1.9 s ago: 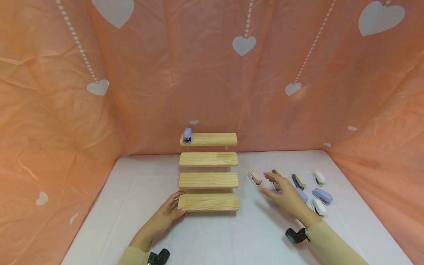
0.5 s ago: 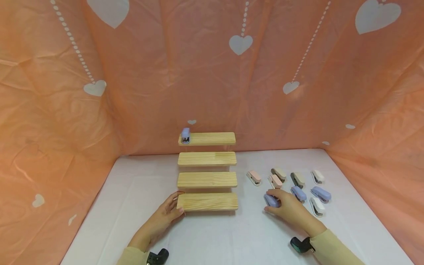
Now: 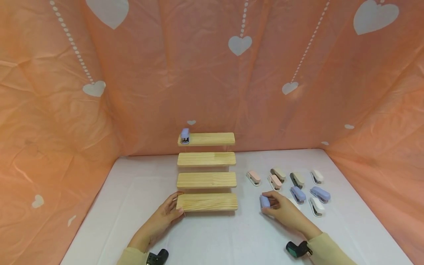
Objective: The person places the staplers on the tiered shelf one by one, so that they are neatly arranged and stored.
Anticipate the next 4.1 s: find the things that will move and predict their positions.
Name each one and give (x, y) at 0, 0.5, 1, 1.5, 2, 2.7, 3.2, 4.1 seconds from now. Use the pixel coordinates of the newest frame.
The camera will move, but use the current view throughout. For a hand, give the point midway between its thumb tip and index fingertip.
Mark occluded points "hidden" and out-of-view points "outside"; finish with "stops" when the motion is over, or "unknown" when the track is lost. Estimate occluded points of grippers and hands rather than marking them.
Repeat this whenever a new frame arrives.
purple mini stapler: (264, 202) (263, 201) (259, 189) (249, 165) (227, 145) (210, 135) (210, 136) (206, 135)
right hand: (259, 202) (258, 201) (254, 188) (244, 165) (224, 145) (205, 134) stops

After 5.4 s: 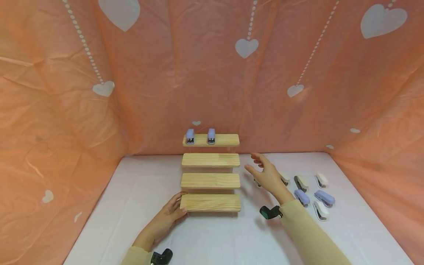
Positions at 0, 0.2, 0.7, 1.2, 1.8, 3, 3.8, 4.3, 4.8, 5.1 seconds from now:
pink mini stapler: hidden hidden (256, 179) (256, 179) (254, 179) (254, 180) (256, 173) (251, 155) (240, 137) (235, 133)
right hand: (245, 160) (247, 165) (247, 175) (249, 177) (249, 177) (249, 179) (253, 171) (248, 154) (237, 135) (230, 131)

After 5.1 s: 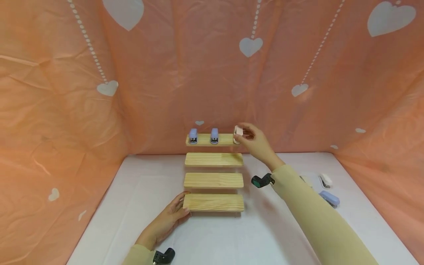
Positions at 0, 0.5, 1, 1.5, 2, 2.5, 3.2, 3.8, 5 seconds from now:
right hand: (233, 131) (230, 134) (231, 133) (243, 143) (257, 164) (267, 172) (271, 176) (271, 180) (273, 183)

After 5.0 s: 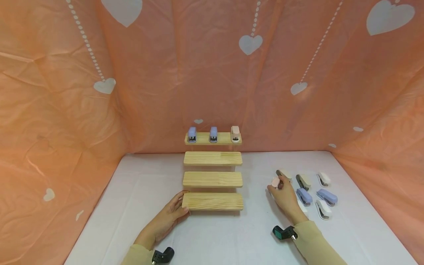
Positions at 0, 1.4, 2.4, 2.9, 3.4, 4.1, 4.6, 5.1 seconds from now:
pink mini stapler: (275, 183) (240, 162) (200, 154) (198, 156) (192, 156) stops
right hand: (272, 182) (236, 162) (194, 155) (194, 157) (188, 156) (193, 159) (226, 167) (262, 184)

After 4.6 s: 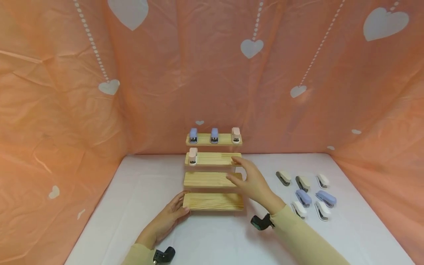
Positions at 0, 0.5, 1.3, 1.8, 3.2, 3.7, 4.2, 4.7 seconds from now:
white mini stapler: (299, 210) (299, 210) (299, 210) (300, 210) (287, 205) (266, 190) (246, 173) (226, 161)
right hand: (227, 167) (262, 185) (290, 201) (289, 206) (281, 202) (260, 189) (239, 173) (219, 161)

